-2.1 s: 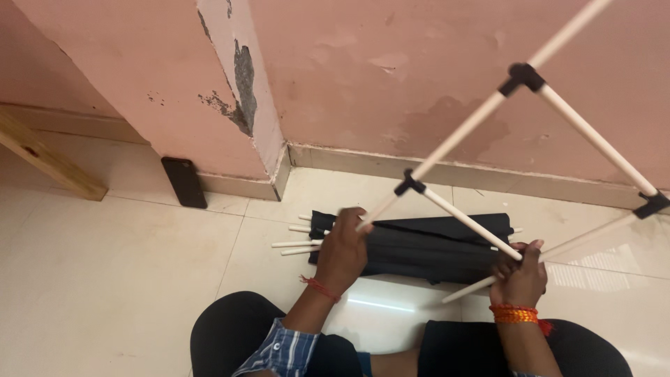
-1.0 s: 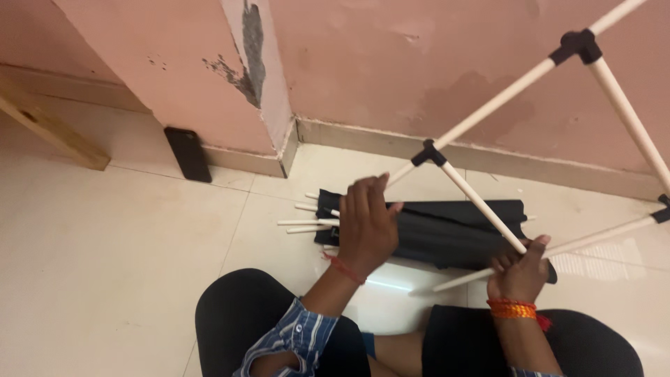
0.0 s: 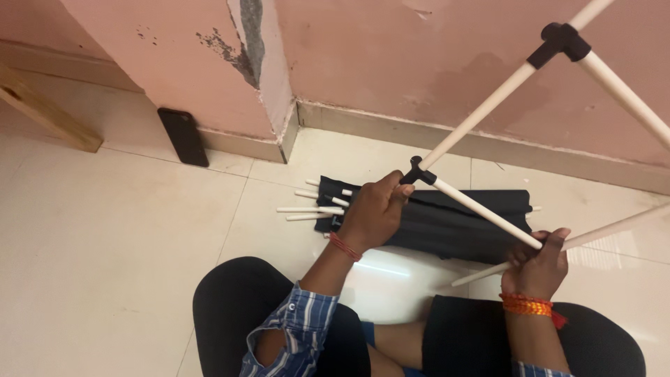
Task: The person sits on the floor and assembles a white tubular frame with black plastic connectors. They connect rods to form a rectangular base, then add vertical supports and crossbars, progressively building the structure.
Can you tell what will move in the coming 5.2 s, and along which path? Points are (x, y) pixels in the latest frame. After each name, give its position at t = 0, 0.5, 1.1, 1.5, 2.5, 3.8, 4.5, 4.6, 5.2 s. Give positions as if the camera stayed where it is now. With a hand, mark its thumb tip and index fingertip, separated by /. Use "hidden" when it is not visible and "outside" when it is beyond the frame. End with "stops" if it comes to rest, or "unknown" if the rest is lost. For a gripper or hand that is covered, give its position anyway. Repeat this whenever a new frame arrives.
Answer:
white tubular frame with black connectors: (560, 147) (569, 149) (566, 150) (557, 146) (596, 146) (627, 192) (602, 187) (602, 185) (603, 168)
short white rod: (385, 197) (391, 204) (388, 206) (386, 201) (381, 205) (411, 151) stops
short white rod: (482, 274) (487, 277) (488, 276) (484, 277) (477, 270) (424, 232) (413, 249) (416, 254) (436, 252)
white crossbar with two black end connectors: (485, 213) (492, 215) (489, 217) (484, 212) (515, 191) (551, 175) (489, 173) (485, 175) (512, 163)
short white rod: (477, 115) (484, 120) (476, 122) (469, 114) (566, 75) (668, 83) (553, 97) (543, 96) (596, 61)
left hand: (411, 187)/(398, 199) (423, 198)/(410, 208) (416, 197)/(402, 213) (410, 188)/(396, 197) (372, 179)/(374, 177) (435, 248)/(437, 230) (459, 261)/(440, 251) (462, 265)/(442, 255) (442, 263)/(437, 247)
right hand: (571, 230)/(539, 242) (576, 228)/(543, 240) (581, 229)/(545, 241) (572, 230)/(539, 242) (582, 239)/(546, 241) (507, 237)/(484, 237) (494, 240)/(468, 232) (495, 239)/(468, 233) (516, 237)/(492, 228)

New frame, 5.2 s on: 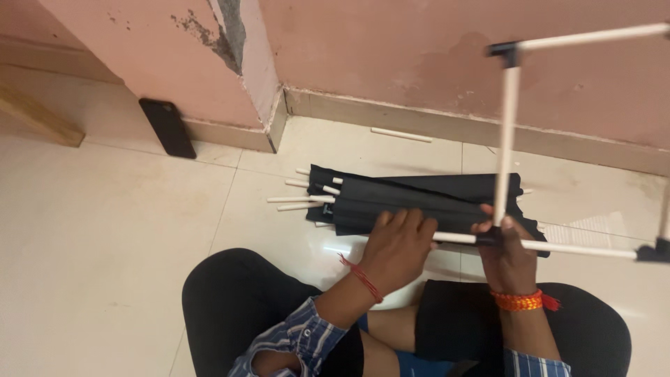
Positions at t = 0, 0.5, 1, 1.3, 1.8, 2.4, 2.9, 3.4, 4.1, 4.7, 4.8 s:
white tubular frame with black connectors: (597, 147) (599, 160) (615, 157) (611, 161) (608, 150) (621, 164) (604, 149) (555, 147) (552, 161) (521, 194) (517, 196)
short white rod: (429, 236) (431, 245) (446, 230) (446, 238) (445, 237) (409, 184) (390, 165) (392, 157) stops
white crossbar with two black end connectors: (506, 145) (495, 157) (545, 146) (525, 152) (539, 143) (597, 143) (530, 140) (439, 163) (408, 148) (424, 165) (424, 172)
short white rod: hidden hidden hidden hidden hidden hidden hidden (555, 253) (455, 249) (443, 260) (443, 264)
short white rod: (591, 37) (557, 62) (636, 47) (607, 60) (625, 37) (613, 35) (603, 34) (475, 50) (502, 57) (499, 108) (495, 114)
left hand: (435, 247)/(431, 232) (459, 259)/(426, 250) (441, 236)/(436, 225) (450, 243)/(433, 235) (446, 241)/(430, 238) (390, 199)/(390, 178) (395, 199)/(380, 181) (413, 207)/(405, 185) (413, 206)/(414, 179) (413, 217)/(414, 203) (413, 219)/(415, 207)
right hand: (509, 219)/(485, 211) (508, 222)/(486, 214) (534, 223)/(510, 208) (529, 221)/(505, 208) (534, 222)/(508, 206) (570, 223)/(547, 203) (521, 221)/(504, 206) (464, 234)/(456, 221) (420, 264)/(419, 239) (400, 265)/(405, 242) (401, 265)/(404, 249)

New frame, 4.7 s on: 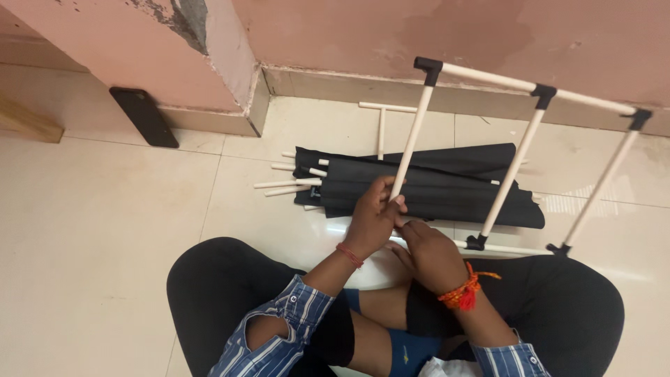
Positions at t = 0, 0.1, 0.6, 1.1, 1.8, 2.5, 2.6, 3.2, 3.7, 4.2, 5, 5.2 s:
white tubular frame with black connectors: (513, 168) (510, 171) (481, 188) (481, 174) (533, 224) (529, 254) (528, 254) (529, 256) (525, 248) (524, 241) (518, 239) (513, 236)
white crossbar with two black end connectors: (411, 143) (413, 150) (396, 167) (399, 152) (400, 209) (393, 223) (393, 224) (395, 224) (394, 212) (363, 177) (358, 125) (358, 125)
short white rod: (434, 241) (435, 245) (428, 247) (413, 243) (410, 248) (408, 250) (407, 250) (407, 249) (400, 255) stops
short white rod: (488, 78) (484, 84) (445, 108) (466, 89) (486, 199) (469, 235) (468, 236) (468, 237) (461, 233) (470, 220) (458, 219) (456, 217)
left hand: (402, 198)/(404, 183) (403, 200)/(405, 188) (394, 200)/(398, 188) (392, 193)/(392, 181) (387, 226)/(398, 222) (387, 236)/(392, 236) (387, 235)/(391, 236) (394, 234)/(401, 236) (390, 225)/(398, 222) (385, 194)/(373, 174) (416, 228)/(423, 187) (414, 221)/(424, 195)
right hand: (391, 247)/(395, 224) (393, 248)/(395, 231) (383, 246)/(396, 241) (380, 249)/(385, 224) (443, 195)/(452, 185) (403, 221)/(416, 216) (405, 220)/(415, 214) (401, 220)/(421, 220) (385, 227)/(410, 222) (413, 215)/(419, 203) (413, 225)/(410, 202) (411, 225)/(413, 204)

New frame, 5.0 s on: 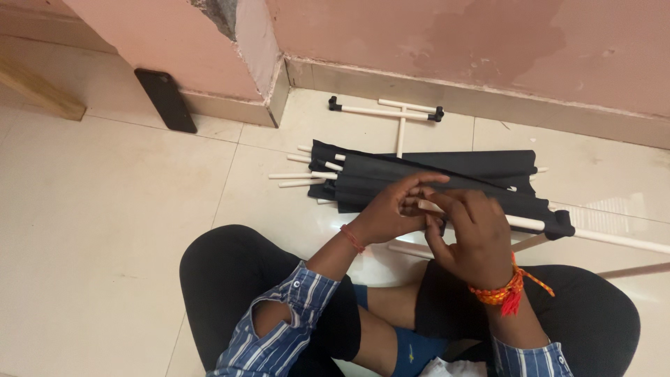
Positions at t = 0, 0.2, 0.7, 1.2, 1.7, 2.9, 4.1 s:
white tubular frame with black connectors: (544, 239) (539, 235) (497, 222) (492, 224) (476, 226) (508, 239) (510, 237)
short white rod: (419, 250) (418, 253) (392, 236) (401, 239) hidden (357, 252) (357, 252)
short white rod: (482, 215) (478, 212) (425, 185) (424, 181) (410, 190) (378, 218) (380, 205)
left hand: (434, 223)/(444, 181) (433, 214)/(447, 188) (408, 181)/(413, 172) (419, 195)/(418, 173) (431, 198)/(426, 185) (360, 199)/(355, 176) (352, 178)/(354, 173)
right hand: (433, 218)/(433, 195) (431, 218)/(435, 197) (476, 207)/(492, 185) (479, 205)/(498, 198) (450, 208)/(479, 206) (438, 207)/(455, 196) (440, 201)/(462, 199)

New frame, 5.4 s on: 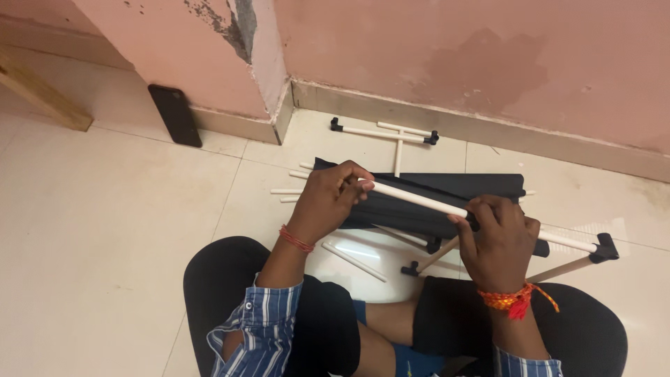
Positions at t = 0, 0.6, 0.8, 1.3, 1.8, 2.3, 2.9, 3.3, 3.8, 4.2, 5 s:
white tubular frame with black connectors: (508, 249) (521, 254) (515, 254) (513, 253) (499, 245) (419, 201) (421, 207) (425, 207) (422, 213) (425, 210) (426, 217)
short white rod: (410, 198) (386, 191) (382, 151) (388, 179) (375, 215) (375, 215) (375, 215) (375, 215) hidden hidden (390, 169)
left hand: (368, 182)/(369, 184) (351, 160)/(346, 177) (344, 161)/(339, 170) (400, 221)/(384, 170) (426, 254)/(430, 251) (393, 199)/(396, 192) (396, 212)/(382, 188) (397, 210)/(384, 186) (267, 171)/(248, 153) (252, 235)/(235, 232) (367, 176)/(366, 169)
right hand: (451, 216)/(469, 210) (455, 217)/(476, 217) (459, 225)/(475, 214) (462, 217)/(469, 207) (439, 231)/(471, 208) (397, 261)/(393, 249) (395, 261)/(399, 253) (389, 258)/(400, 251) (387, 274)/(390, 263) (389, 271)/(389, 261) (383, 275)/(384, 258)

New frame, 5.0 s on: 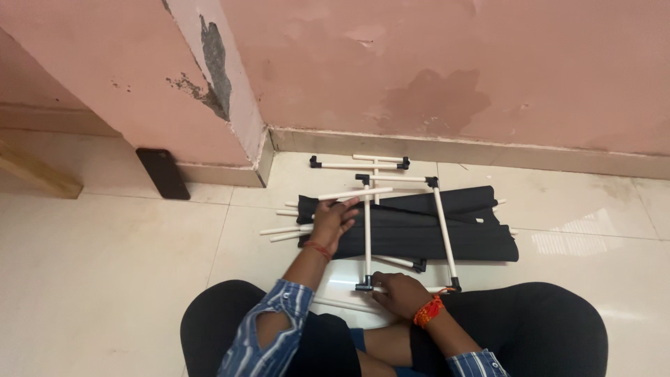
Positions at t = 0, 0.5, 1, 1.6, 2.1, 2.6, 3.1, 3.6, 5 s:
white tubular frame with black connectors: (406, 235) (412, 233) (433, 222) (416, 257) (398, 236) (396, 242) (396, 241) (394, 235) (382, 242)
short white rod: (355, 194) (340, 181) stops
left hand: (346, 203)/(346, 196) (378, 239)/(367, 223) (376, 236)/(382, 217) (359, 222)/(354, 198) (334, 186)/(347, 198) (332, 186)/(340, 210) (331, 184)/(347, 200) (331, 182)/(342, 202) (323, 188)/(322, 175)
right hand: (373, 296)/(373, 279) (369, 287)/(377, 277) (407, 240)/(432, 210) (478, 204)/(468, 223) (484, 207)/(462, 215) (478, 210)/(461, 224) (482, 209)/(462, 224) (472, 211)/(460, 218) (465, 211)/(450, 222)

